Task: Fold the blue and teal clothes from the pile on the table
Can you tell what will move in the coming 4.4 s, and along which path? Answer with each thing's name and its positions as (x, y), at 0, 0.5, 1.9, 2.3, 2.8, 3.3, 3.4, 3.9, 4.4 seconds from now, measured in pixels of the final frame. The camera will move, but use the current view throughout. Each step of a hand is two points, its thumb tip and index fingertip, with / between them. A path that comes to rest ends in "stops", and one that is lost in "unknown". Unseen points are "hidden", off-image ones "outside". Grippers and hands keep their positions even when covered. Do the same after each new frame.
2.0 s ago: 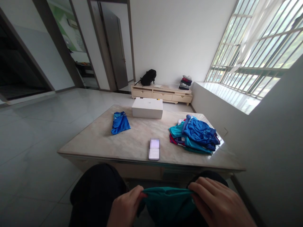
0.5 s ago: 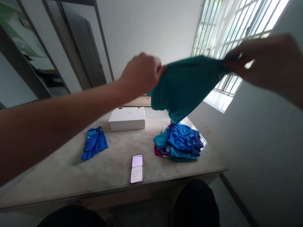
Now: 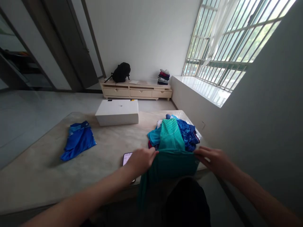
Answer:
teal shirt: (170, 154) (170, 137) (172, 128) stops
blue sports shirt: (79, 141) (79, 141) (79, 141) (82, 140) (86, 158) outside outside outside (140, 211)
left hand: (157, 153)/(152, 157) (169, 128)/(167, 123) (79, 151)/(74, 148) (83, 151)/(81, 148) (95, 170)/(85, 176) outside outside outside/(131, 211) (117, 214)/(120, 218)
right hand: (198, 155)/(193, 154) (177, 115)/(178, 112) (184, 125)/(188, 121) (191, 142)/(195, 136) (159, 166)/(156, 163) outside (126, 213)/(126, 219) (133, 206)/(132, 208) (152, 184)/(153, 192)

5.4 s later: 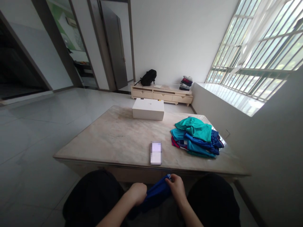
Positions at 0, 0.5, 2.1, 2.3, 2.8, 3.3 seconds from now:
blue sports shirt: (156, 194) (150, 197) (171, 194) (173, 189) (171, 190) (166, 203)
right hand: (166, 179)/(169, 181) (173, 174)/(175, 173) (179, 181)/(180, 196) (185, 179)/(185, 194) (183, 174)/(181, 175) (166, 189)/(171, 191)

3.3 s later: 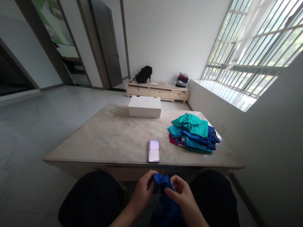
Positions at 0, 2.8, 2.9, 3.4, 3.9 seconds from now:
blue sports shirt: (166, 201) (171, 196) (165, 194) (162, 206) (166, 208)
left hand: (157, 178)/(159, 177) (161, 183)/(159, 183) (163, 185)/(161, 184) (162, 208)/(166, 185) (157, 210)/(162, 207)
right hand: (165, 188)/(171, 188) (187, 187)/(178, 170) (184, 188)/(174, 172) (162, 215)/(160, 193) (173, 193)/(172, 193)

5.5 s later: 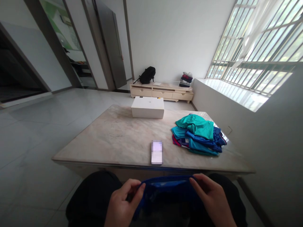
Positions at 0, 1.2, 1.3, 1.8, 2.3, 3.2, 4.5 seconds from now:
blue sports shirt: (166, 197) hidden hidden (166, 204) (162, 207) (165, 208) (163, 222)

